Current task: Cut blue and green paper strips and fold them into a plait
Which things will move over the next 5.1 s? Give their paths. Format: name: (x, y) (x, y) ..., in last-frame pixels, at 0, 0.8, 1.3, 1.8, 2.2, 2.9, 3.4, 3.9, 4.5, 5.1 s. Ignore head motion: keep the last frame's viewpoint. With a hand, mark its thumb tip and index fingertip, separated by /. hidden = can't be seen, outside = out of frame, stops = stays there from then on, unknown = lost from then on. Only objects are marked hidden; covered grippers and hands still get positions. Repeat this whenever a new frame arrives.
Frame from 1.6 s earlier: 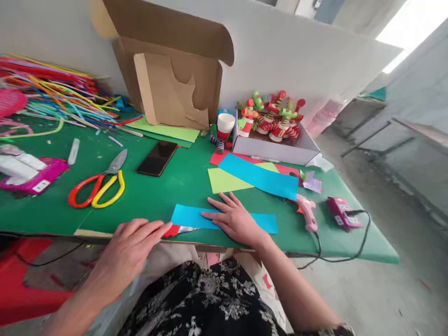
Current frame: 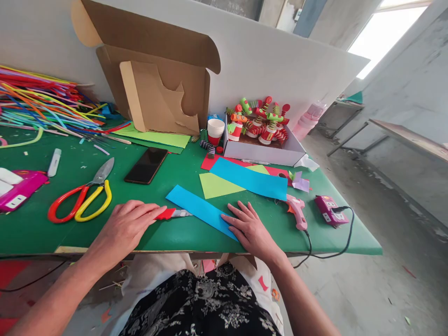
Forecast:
red utility knife: (167, 214) (176, 217) (180, 220) (187, 221) (193, 224) (202, 230) (205, 232) (213, 237) (221, 242) (226, 245)
left hand: (152, 219)/(166, 209) (160, 219)/(176, 212) (165, 222)/(182, 215) (171, 224)/(187, 217) (175, 228)/(193, 221) (181, 234)/(203, 226) (185, 234)/(208, 227) (190, 241)/(213, 232) (198, 245)/(222, 237) (203, 246)/(227, 238)
right hand: (230, 226)/(219, 215) (230, 226)/(218, 216) (229, 227)/(218, 216) (229, 226)/(218, 216) (229, 226)/(218, 216) (229, 226)/(217, 216) (241, 231)/(229, 221) (241, 231)/(229, 220) unknown

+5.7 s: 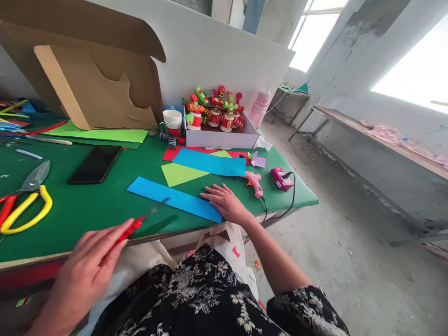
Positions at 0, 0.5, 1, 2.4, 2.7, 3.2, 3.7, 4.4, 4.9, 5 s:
red utility knife: (131, 229) outside (17, 203) outside stops
blue paper strip: (176, 199) (181, 198) (182, 198) (167, 186) (164, 185) (157, 183) (197, 182) (158, 175) (168, 196) (168, 196)
blue paper strip: hidden hidden hidden hidden hidden hidden (156, 165) (166, 159) (223, 135) (228, 133)
left hand: (123, 243)/(135, 219) outside outside (131, 170)/(141, 173) (127, 168)/(137, 169) (132, 166)/(134, 166) (127, 166)/(136, 163) (127, 170)/(128, 170) (125, 168)/(129, 172) (127, 170)/(131, 174)
right hand: (209, 201)/(198, 194) (213, 197)/(207, 191) (214, 196)/(207, 195) (172, 202)/(170, 178) (161, 197)/(155, 167) (143, 196)/(139, 174) (149, 173)/(157, 184) (162, 164)/(168, 171) (227, 121)/(224, 116) (235, 117)/(232, 108)

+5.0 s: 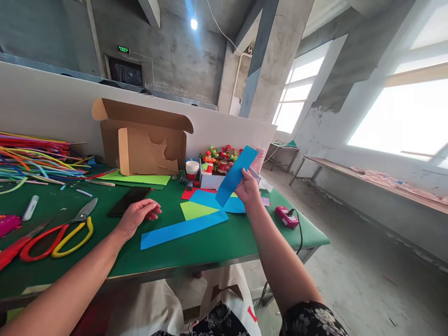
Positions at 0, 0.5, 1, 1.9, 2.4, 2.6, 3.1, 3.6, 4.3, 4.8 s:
blue paper strip: (186, 229) (186, 229) (187, 234) (191, 244) (191, 242) (191, 242) (191, 241) (191, 240) (189, 241) (192, 248)
blue paper strip: (236, 175) (231, 189) (219, 200) stops
right hand: (240, 165)/(238, 160) (238, 176)/(237, 177) (233, 210)/(232, 205) (220, 235)/(218, 238) (224, 230)/(228, 234) (227, 232)/(229, 235) (231, 228)/(234, 235) stops

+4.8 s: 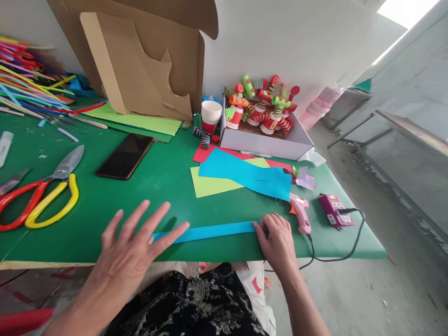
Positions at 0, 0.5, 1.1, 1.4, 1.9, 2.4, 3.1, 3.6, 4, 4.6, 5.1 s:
blue paper strip: (203, 231) (211, 232) (211, 232) (211, 232) (214, 233) (214, 233) (211, 233) (212, 234) (213, 234) (205, 232) (205, 232)
left hand: (145, 238)/(179, 225) (153, 241)/(200, 239) (150, 240)/(199, 238) (152, 242)/(198, 240) (155, 244)/(202, 243) (153, 245)/(202, 241) (165, 248)/(204, 242) (157, 244)/(203, 243) (160, 244)/(201, 242) (114, 253)/(172, 238) (148, 270)/(169, 237)
right hand: (255, 219)/(263, 233) (256, 219)/(261, 233) (257, 219)/(262, 233) (257, 220)/(262, 232) (208, 275)/(196, 257) (202, 274)/(202, 242) (204, 268)/(206, 236) (218, 266)/(222, 229) (252, 242)/(259, 215) (193, 274)/(190, 237) (190, 272)/(189, 237)

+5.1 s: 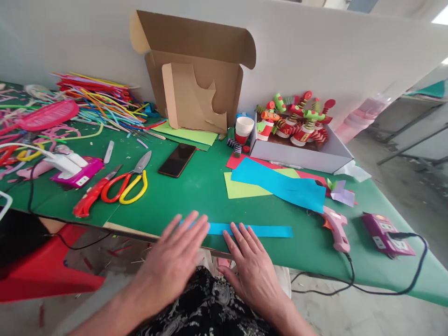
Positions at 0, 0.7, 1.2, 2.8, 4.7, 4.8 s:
blue paper strip: (234, 231) (231, 229) (235, 230) (238, 244) (251, 269) (247, 269)
red and yellow scissors: (131, 179) (131, 179) (131, 179) (131, 179) (187, 292) (188, 291)
left hand: (192, 249)/(210, 224) (200, 260)/(199, 222) (203, 265)/(200, 221) (200, 272)/(206, 260) (162, 315)/(180, 304) (163, 314)/(180, 306)
right hand: (221, 263)/(221, 232) (252, 253)/(258, 224) (244, 259)/(253, 224) (220, 292)/(211, 273) (215, 293)/(216, 288) (214, 295)/(215, 290)

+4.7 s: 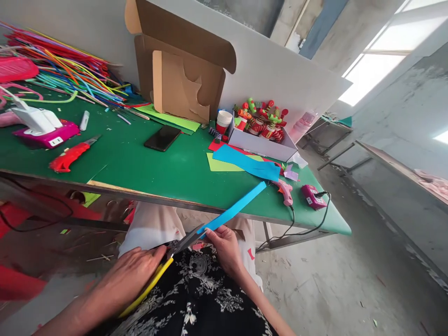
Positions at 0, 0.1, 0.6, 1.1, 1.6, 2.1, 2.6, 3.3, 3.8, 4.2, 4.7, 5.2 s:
left hand: (150, 262)/(165, 258) (151, 260)/(166, 259) (155, 262)/(166, 261) (153, 263)/(165, 260) (154, 265)/(164, 262) (157, 265)/(165, 262) (155, 263)/(162, 263) (159, 259)/(166, 261) (160, 259)/(167, 260) (159, 262)/(167, 260) (165, 260)/(167, 259) (166, 259)/(166, 259)

